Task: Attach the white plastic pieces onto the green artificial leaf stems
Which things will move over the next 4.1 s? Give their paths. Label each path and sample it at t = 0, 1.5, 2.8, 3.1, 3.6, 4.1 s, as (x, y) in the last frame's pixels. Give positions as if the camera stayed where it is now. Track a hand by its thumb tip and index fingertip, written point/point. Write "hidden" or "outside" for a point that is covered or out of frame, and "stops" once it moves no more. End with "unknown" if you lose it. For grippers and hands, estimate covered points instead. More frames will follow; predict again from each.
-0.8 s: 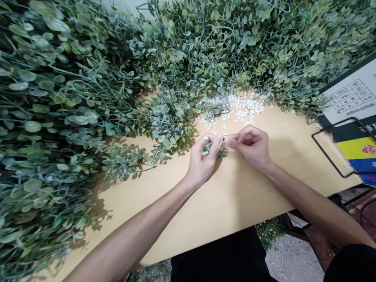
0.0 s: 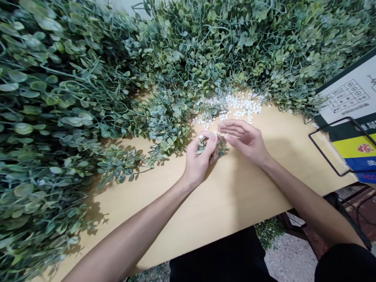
left hand: (217, 136)/(217, 142) (230, 146)/(220, 144) (226, 140)/(224, 146) (225, 139)/(221, 151) (228, 142)/(223, 151) (229, 143)/(224, 150)
right hand: (227, 139)/(226, 126) (259, 114)/(252, 111) (235, 138)/(232, 130) (234, 141)/(234, 130) (234, 148)/(235, 133) (232, 148)/(235, 134)

